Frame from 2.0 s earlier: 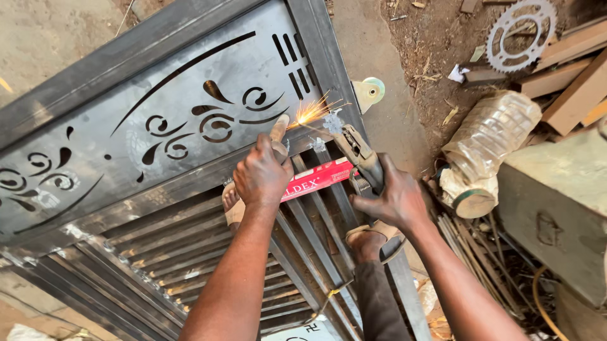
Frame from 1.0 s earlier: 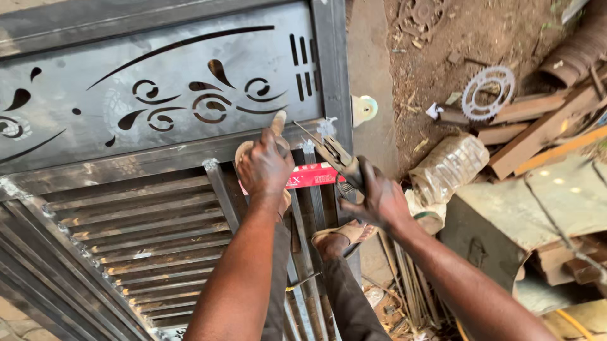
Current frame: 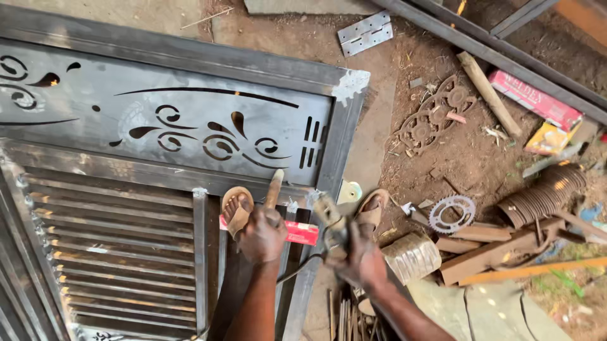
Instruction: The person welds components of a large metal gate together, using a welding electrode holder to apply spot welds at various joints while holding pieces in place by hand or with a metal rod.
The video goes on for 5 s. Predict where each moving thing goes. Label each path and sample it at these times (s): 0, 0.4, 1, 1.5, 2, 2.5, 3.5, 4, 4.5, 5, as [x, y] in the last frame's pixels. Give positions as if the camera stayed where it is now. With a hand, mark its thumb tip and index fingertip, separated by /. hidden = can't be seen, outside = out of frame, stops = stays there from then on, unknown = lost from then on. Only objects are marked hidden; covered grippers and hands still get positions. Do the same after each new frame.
wooden-handled hammer: [272, 196] [285, 198] [254, 183] [250, 167] [254, 168] [251, 169] [245, 165] [231, 180] [220, 163] [211, 152]
welding electrode holder with rod: [335, 232] [382, 225] [383, 234] [390, 233] [385, 232] [386, 233] [380, 229] [386, 225] [389, 225] [387, 220]
left hand: [277, 215]/[264, 209] [288, 218]/[273, 214] [241, 218]/[245, 214] [236, 204]/[245, 199] [241, 204]/[250, 200] [236, 204]/[247, 199] [231, 201]/[243, 196] [209, 210]/[198, 208] [200, 187]/[187, 184] [193, 180]/[174, 176]
right hand: [322, 259]/[348, 211] [369, 223]/[376, 212] [362, 248]/[396, 222] [369, 253]/[389, 228] [366, 252]/[391, 223] [366, 253]/[391, 224] [360, 248]/[381, 225] [366, 238]/[393, 217] [367, 238]/[389, 219] [365, 235]/[397, 218]

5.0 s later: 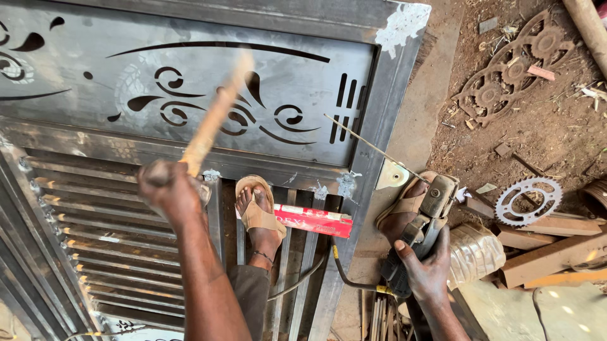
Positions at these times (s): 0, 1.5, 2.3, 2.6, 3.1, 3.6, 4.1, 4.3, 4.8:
wooden-handled hammer: [208, 131] [220, 140] [277, 185] [280, 186] [282, 180] [281, 181] [281, 179] [248, 167] [214, 113]
welding electrode holder with rod: [427, 223] [428, 224] [420, 234] [391, 242] [405, 237] [365, 248] [387, 255] [404, 255] [399, 249]
left hand: [184, 165]/[161, 159] [190, 169]/[171, 167] [263, 212]/[247, 205] [271, 211]/[253, 207] [282, 209]/[265, 205] [284, 210]/[268, 210] [275, 210]/[259, 208] [232, 190]/[221, 190] [189, 134]/[170, 132]
right hand: [398, 241]/[439, 220] [399, 242]/[433, 219] [400, 269]/[420, 228] [378, 275]/[398, 226] [386, 239]/[399, 230] [350, 275]/[370, 245] [358, 281]/[389, 255] [374, 286]/[404, 255] [370, 275]/[399, 250]

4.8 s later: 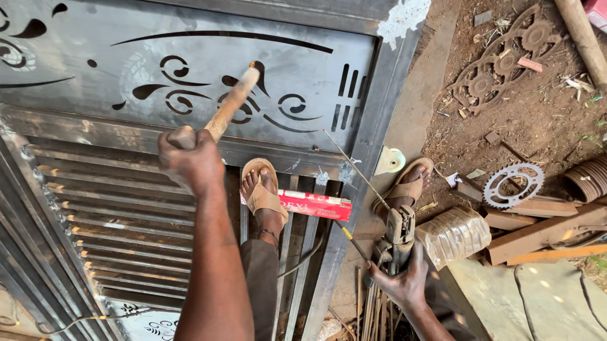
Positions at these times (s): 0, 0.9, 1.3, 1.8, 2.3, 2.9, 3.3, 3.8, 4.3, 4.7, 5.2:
wooden-handled hammer: [224, 115] [246, 153] [279, 173] [286, 172] [286, 171] [286, 179] stops
welding electrode holder with rod: [398, 239] [402, 237] [390, 233] [377, 227] [371, 233] [358, 246] [356, 242] stops
left hand: [201, 135]/[183, 134] [219, 166]/[200, 165] [272, 196]/[259, 194] [285, 200]/[265, 195] [288, 198]/[268, 197] [292, 203]/[274, 203] [293, 204]/[277, 204] [290, 205]/[276, 205] [289, 206]/[276, 206] [291, 206]/[277, 208] [294, 209]/[278, 209]
right hand: [373, 263]/[398, 239] [375, 263]/[402, 233] [372, 265]/[396, 227] [364, 258]/[386, 222] [360, 262]/[382, 227] [352, 273]/[374, 233] [350, 268]/[373, 229] stops

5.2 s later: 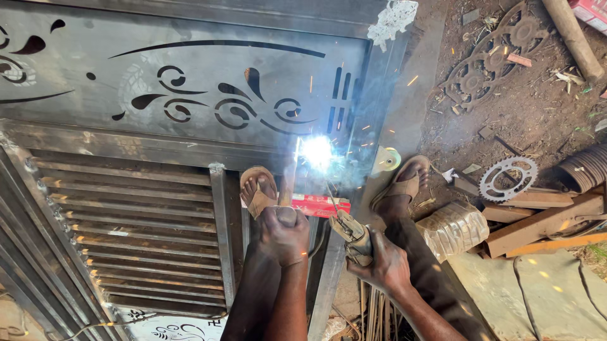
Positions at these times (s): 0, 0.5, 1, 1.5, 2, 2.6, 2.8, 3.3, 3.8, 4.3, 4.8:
wooden-handled hammer: [287, 182] [283, 171] [318, 177] [323, 180] [321, 180] [321, 183] [321, 182] [322, 180] [321, 184] [321, 183] [327, 172]
welding electrode holder with rod: [355, 239] [395, 233] [388, 239] [383, 232] stops
left hand: [294, 210]/[278, 211] [285, 200]/[269, 197] [317, 202]/[305, 202] [320, 205]/[307, 205] [320, 207]/[308, 208] [322, 209]/[308, 207] [322, 208]/[307, 206] [324, 209]/[309, 205] [324, 208]/[310, 206] [324, 210]/[309, 205] [330, 200]/[313, 193]
right hand: [348, 263]/[367, 226] [374, 260]/[400, 231] [377, 267]/[394, 240] [375, 262]/[395, 234] [371, 259]/[392, 232] [372, 258]/[392, 227] [373, 259]/[391, 223] [371, 259]/[393, 234] [371, 256]/[393, 232] [372, 251]/[391, 232] [371, 252]/[387, 227]

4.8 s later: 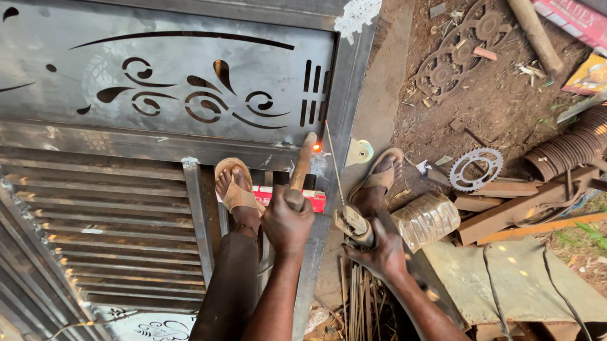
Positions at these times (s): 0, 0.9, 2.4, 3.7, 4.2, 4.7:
wooden-handled hammer: [301, 170] [288, 187] [289, 184] [295, 180] stops
welding electrode holder with rod: [356, 227] [343, 222] [344, 213] stops
left hand: [304, 198]/[287, 191] [284, 209]/[270, 208] [280, 197]/[271, 200] [297, 201]/[283, 206] stops
right hand: [346, 248]/[362, 223] [339, 244]/[356, 213] [335, 239]/[348, 212] [340, 235]/[354, 208] stops

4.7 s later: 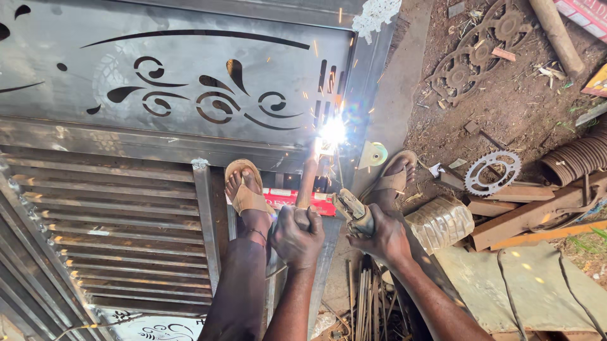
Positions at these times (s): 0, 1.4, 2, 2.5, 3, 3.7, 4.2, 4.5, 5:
wooden-handled hammer: [307, 184] [305, 120] [316, 112] [312, 114] [312, 110] stops
welding electrode holder with rod: [356, 213] [360, 194] [358, 185] [366, 181] [366, 177] [372, 169] stops
left hand: [312, 206]/[297, 211] [297, 129]/[282, 136] [312, 111]/[288, 112] [315, 105]/[292, 111] [317, 101]/[295, 110] [318, 106]/[296, 114] stops
right hand: [350, 240]/[365, 213] [356, 219]/[374, 188] [350, 206]/[367, 181] [353, 206]/[368, 178] [350, 202]/[364, 178] [349, 198]/[366, 169] [347, 194]/[366, 169] stops

